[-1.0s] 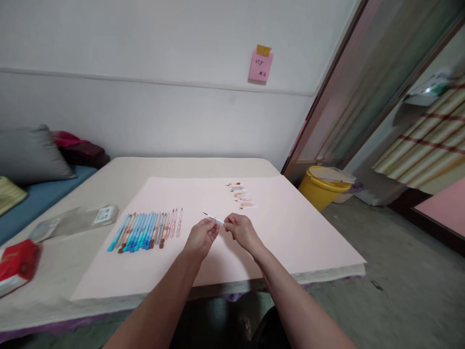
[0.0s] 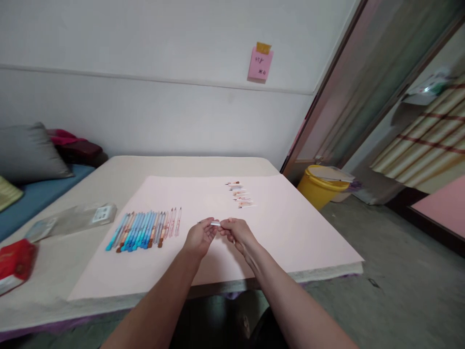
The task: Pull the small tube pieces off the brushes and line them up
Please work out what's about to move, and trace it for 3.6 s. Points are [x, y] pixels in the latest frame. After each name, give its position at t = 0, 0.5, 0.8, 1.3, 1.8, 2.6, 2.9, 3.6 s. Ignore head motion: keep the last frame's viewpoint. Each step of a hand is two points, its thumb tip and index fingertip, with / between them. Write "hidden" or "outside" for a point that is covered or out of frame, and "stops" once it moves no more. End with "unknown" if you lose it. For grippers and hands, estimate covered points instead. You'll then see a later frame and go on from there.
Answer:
thin white brush: [217, 224] [235, 217] [250, 214] [251, 214] [250, 218] [250, 218] [250, 218] [248, 213]
small pale pink tube: [217, 227] [239, 215] [254, 211] [256, 210] [254, 204] [253, 211] [251, 210] hidden
left hand: [213, 220]/[212, 219] [217, 222]/[216, 224] [221, 221]/[220, 221] [223, 220]/[223, 219] [222, 219]/[222, 219] [222, 218]/[222, 217] stops
right hand: [221, 224]/[222, 224] [244, 215]/[245, 215] [255, 212]/[260, 212] [257, 211]/[258, 210] [258, 208]/[255, 208] [262, 219]/[260, 214] [257, 215]/[256, 211] [254, 211]/[250, 211]

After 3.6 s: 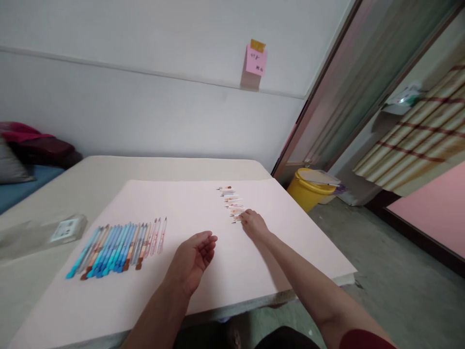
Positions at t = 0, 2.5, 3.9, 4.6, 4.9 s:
thin white brush: [163, 236] hidden [194, 245] stops
small pale pink tube: [161, 243] hidden [197, 251] stops
right hand: [246, 220]/[242, 220] [208, 235]/[206, 239] [198, 254]/[197, 261] stops

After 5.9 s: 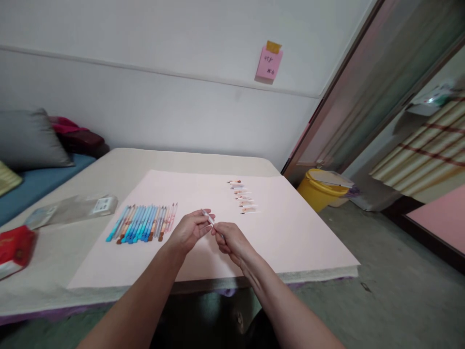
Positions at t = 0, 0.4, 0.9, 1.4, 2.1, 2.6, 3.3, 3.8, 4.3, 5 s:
small pale pink tube: [213, 224] [213, 224] [204, 216] [199, 213] [197, 214] [209, 220] [210, 218] [214, 225] stops
left hand: [210, 216]/[210, 212] [208, 215]/[210, 213] [204, 211]/[202, 212] [200, 212]/[197, 212] [195, 211]/[194, 211] [209, 219]/[209, 216] [213, 218]/[212, 215] [214, 218]/[213, 218] [213, 217]/[214, 219] [213, 216]/[210, 220]
right hand: [216, 227]/[215, 233] [217, 227]/[215, 233] [215, 226]/[212, 227] [217, 229]/[213, 234] [222, 227]/[218, 234] [221, 227]/[217, 234] [222, 227]/[218, 234] [219, 229]/[215, 236] [220, 230]/[223, 241] [219, 228]/[223, 240]

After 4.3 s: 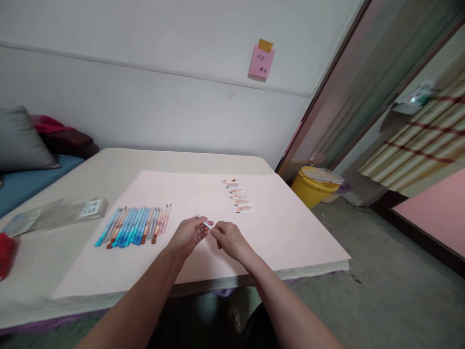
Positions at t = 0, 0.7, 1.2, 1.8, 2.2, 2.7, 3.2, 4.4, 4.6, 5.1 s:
thin white brush: [206, 224] [207, 224] [205, 222] [201, 219] [203, 220] [204, 221] [203, 219] [205, 222] [206, 224] [234, 222]
small pale pink tube: [209, 225] [210, 227] [210, 224] [233, 232] [231, 230] [229, 226] [216, 226] [214, 224] [215, 224] [239, 221]
left hand: [207, 217]/[208, 219] [207, 216]/[204, 220] [206, 218]/[203, 219] [197, 215]/[194, 216] [200, 215]/[196, 216] [201, 217]/[197, 217] [201, 216]/[197, 217] [204, 218]/[201, 218] [206, 220]/[203, 219] [203, 217]/[201, 217]
right hand: [214, 230]/[216, 241] [213, 228]/[216, 240] [215, 227]/[218, 238] [223, 217]/[222, 218] [225, 212]/[220, 214] [227, 206]/[222, 215] [214, 224]/[216, 225] [214, 224]/[215, 222] [214, 222]/[214, 222] [242, 220]/[245, 220]

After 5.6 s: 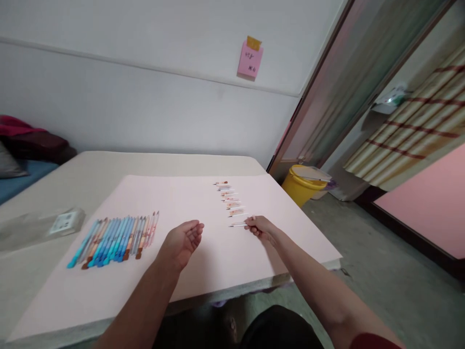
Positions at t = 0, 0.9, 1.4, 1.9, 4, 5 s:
small pale pink tube: [244, 224] [243, 215] hidden hidden [240, 220] [240, 220]
left hand: [198, 223]/[197, 222] [197, 222]/[196, 222] [197, 222]/[196, 221] [195, 221]/[194, 221] [130, 218]/[129, 212] [159, 234]/[153, 238]

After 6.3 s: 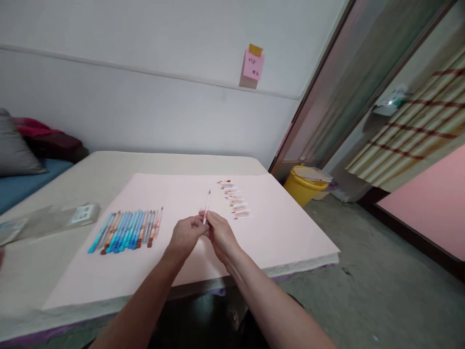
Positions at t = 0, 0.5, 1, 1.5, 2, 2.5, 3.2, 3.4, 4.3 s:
white brush with pink tube: [206, 208] [203, 229] [198, 224] [200, 223] [197, 226] [198, 226] [198, 224] [199, 222] [193, 223]
left hand: [209, 228]/[202, 234] [194, 213]/[199, 212] [196, 212]/[197, 214] [198, 217]/[198, 212] [197, 217]/[195, 212] [198, 217]/[196, 214] [198, 217]/[196, 213] [198, 218]/[198, 212] [185, 214]/[183, 214]
right hand: [207, 213]/[201, 215] [204, 226]/[200, 229] [201, 227]/[202, 234] [202, 228]/[203, 233] stops

